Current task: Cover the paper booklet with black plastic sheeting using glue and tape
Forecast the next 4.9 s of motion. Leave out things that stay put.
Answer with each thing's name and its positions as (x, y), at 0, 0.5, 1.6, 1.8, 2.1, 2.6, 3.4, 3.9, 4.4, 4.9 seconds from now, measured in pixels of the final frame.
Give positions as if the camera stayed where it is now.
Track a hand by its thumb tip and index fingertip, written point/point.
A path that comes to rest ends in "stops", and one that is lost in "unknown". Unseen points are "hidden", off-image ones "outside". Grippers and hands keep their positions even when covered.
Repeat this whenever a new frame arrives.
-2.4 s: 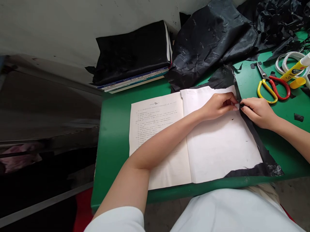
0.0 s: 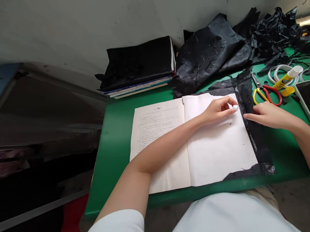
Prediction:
black plastic cover sheet: (254, 131) (255, 132) (246, 133) (246, 132) (241, 123) (243, 129) (241, 129) (244, 127) (245, 127) (239, 122)
small white glue cap: (235, 108) (237, 107) (232, 100) (233, 102) (234, 101) (235, 103) (237, 101) (238, 101) (238, 105) (233, 100)
left hand: (239, 110)/(236, 107) (240, 109)/(236, 107) (235, 100)/(233, 96) (239, 104)/(236, 101) stops
right hand: (243, 116)/(261, 118) (249, 117)/(266, 122) (229, 116)/(235, 120) (239, 118)/(240, 122) (269, 140)/(270, 148) (257, 163)/(259, 172) (247, 177)/(243, 161) (279, 201)/(261, 192) unknown

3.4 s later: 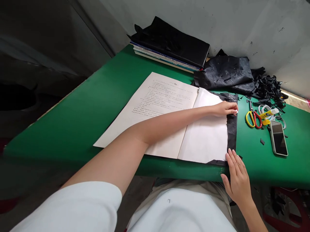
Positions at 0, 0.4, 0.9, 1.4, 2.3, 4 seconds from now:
small white glue cap: (235, 112) (236, 113) (236, 116) (234, 112) (220, 93) (222, 94)
left hand: (237, 112)/(237, 114) (236, 114)/(236, 114) (236, 115)/(235, 114) (235, 114)/(235, 114) (217, 94)/(220, 90) (142, 111)/(136, 117)
right hand: (221, 173)/(226, 155) (250, 177)/(243, 164) unknown

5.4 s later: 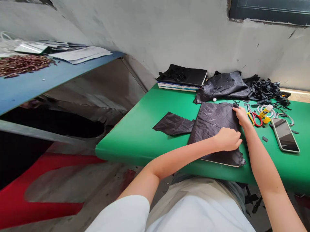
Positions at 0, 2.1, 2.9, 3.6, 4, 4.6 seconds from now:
paper booklet: (217, 130) (216, 131) (214, 131) (194, 129) stops
black plastic cover sheet: (219, 124) (216, 128) (237, 138) stops
left hand: (241, 141)/(235, 139) (230, 166)/(233, 144) (200, 138)/(206, 137) (152, 132)/(155, 126) (164, 150)/(166, 163) (227, 142)/(235, 139)

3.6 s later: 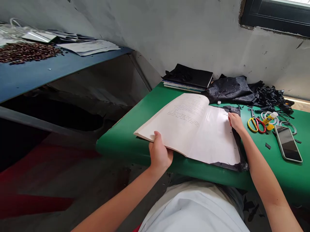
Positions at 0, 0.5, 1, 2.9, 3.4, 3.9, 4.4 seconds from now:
black plastic cover sheet: (238, 142) (236, 140) (239, 142) (233, 147) stops
left hand: (157, 130)/(160, 125) (167, 150)/(168, 163) (231, 146)/(239, 144) (230, 146)/(237, 145) stops

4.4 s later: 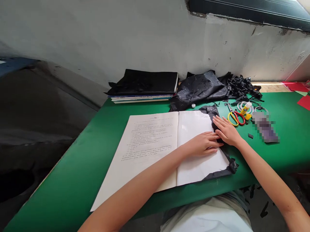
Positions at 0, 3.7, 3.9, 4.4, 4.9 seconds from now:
right hand: (216, 130)/(212, 121) (270, 121)/(270, 116) (271, 124)/(271, 116) (287, 124)/(283, 123) (201, 116)/(199, 109)

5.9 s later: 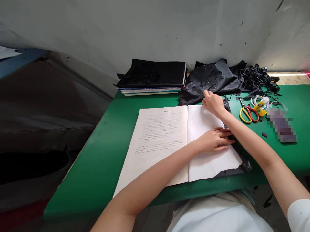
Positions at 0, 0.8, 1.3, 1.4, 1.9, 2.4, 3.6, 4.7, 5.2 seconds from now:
small white glue cap: hidden (235, 112) (232, 112) (231, 113) (230, 116) (230, 124) hidden (225, 129) (227, 127)
left hand: (229, 149)/(234, 144) (226, 129)/(230, 122) (224, 126)/(230, 115) (224, 126)/(230, 114) (224, 124)/(228, 111) (224, 129)/(231, 126) (228, 125)/(229, 128) (227, 124)/(228, 129) (226, 124)/(227, 128)
right hand: (206, 99)/(205, 96) (234, 112)/(234, 109) (231, 115)/(232, 111) (231, 117)/(231, 112) (229, 119)/(229, 114) (229, 127)/(226, 123) (227, 131)/(224, 133) (225, 131)/(228, 132) (227, 128)/(228, 129)

